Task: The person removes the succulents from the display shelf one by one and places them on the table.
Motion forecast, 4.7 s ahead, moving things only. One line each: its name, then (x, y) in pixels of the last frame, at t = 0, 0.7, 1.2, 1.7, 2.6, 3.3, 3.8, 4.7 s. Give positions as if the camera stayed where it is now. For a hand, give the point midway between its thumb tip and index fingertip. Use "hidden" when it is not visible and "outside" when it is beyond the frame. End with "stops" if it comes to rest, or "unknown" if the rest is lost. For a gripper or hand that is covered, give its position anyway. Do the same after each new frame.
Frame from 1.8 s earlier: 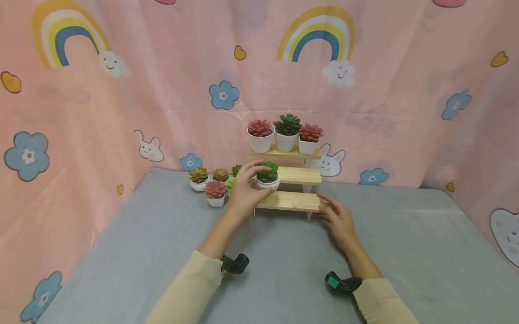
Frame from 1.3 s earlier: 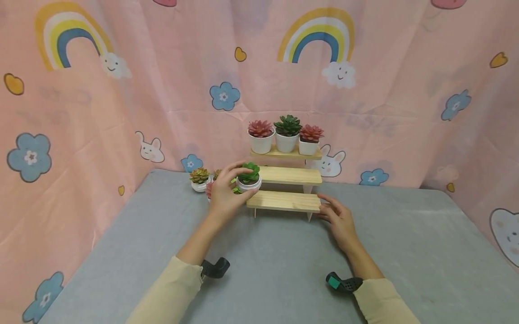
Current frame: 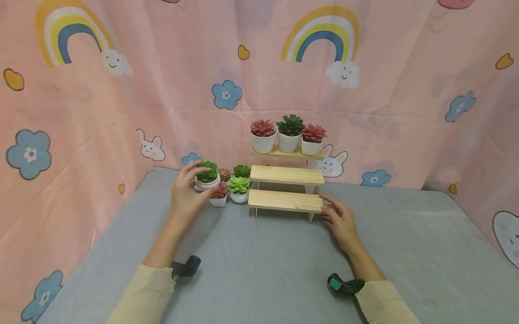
green succulent in ribbed white pot: (208, 176) (198, 179) (195, 182) (193, 185) (196, 193) stops
left hand: (222, 178) (212, 180) (209, 182) (205, 185) (208, 192) (209, 193) (209, 194) (204, 182)

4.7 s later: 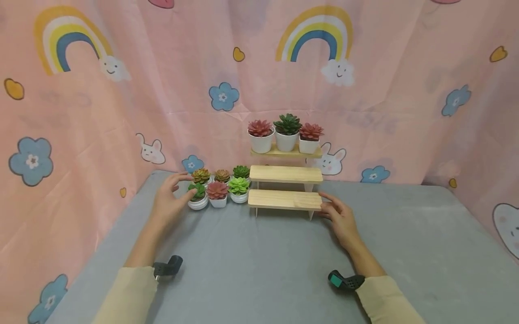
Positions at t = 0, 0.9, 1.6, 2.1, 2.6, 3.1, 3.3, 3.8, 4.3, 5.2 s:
red succulent in round white pot: (260, 136) (260, 136) (260, 136) (260, 136) (262, 138) (263, 137) (263, 138) (262, 144) (252, 155) (234, 185)
left hand: (203, 183) (231, 140) (256, 127) (272, 128) (276, 133) (276, 133) (276, 134) (276, 143) (266, 152) (247, 180)

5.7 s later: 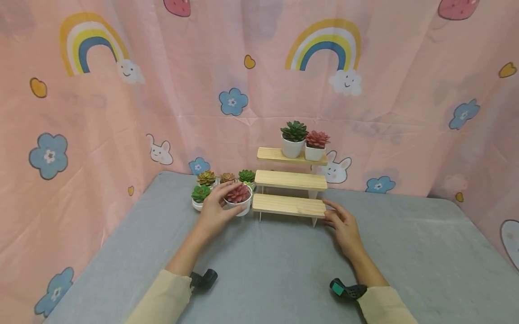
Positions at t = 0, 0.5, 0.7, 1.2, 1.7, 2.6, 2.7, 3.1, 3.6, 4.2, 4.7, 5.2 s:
red succulent in round white pot: (238, 198) (240, 204) (240, 206) (238, 209) (237, 210) (237, 210) (237, 211) (238, 211) (244, 213) stops
left hand: (251, 195) (254, 201) (253, 202) (252, 206) (252, 208) unknown

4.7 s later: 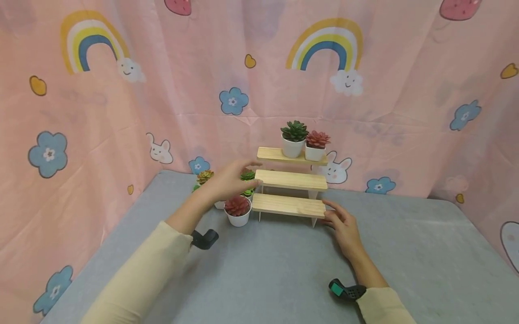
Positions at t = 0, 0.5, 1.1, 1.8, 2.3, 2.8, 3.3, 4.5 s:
dark green succulent in round white pot: (293, 140) (293, 140) (293, 140) (294, 139) (295, 140) (291, 142) (283, 147) (225, 176)
left hand: (270, 173) (288, 138) (304, 123) (310, 124) (311, 132) (307, 136) (300, 142) (242, 169)

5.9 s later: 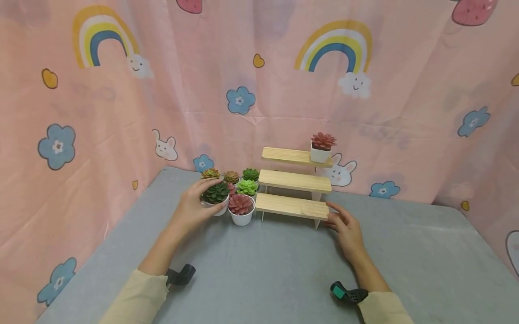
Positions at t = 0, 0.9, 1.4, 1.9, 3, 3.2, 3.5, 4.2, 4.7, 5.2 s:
dark green succulent in round white pot: (216, 197) (215, 204) (214, 209) (214, 209) (215, 210) stops
left hand: (232, 191) (229, 197) (229, 202) (228, 203) (229, 203) (230, 203) (230, 200) (243, 173) (292, 145) (327, 139)

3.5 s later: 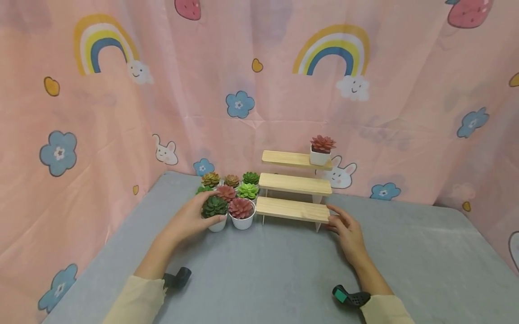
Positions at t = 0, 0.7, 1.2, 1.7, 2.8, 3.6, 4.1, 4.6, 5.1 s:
red succulent in square white pot: (321, 149) (321, 149) (321, 149) (321, 149) (323, 149) (318, 153) (307, 160) (289, 173) (266, 190)
left hand: (230, 203) (243, 176) (291, 148) (326, 141) (339, 149) (333, 151) (322, 158) (305, 171) (282, 187)

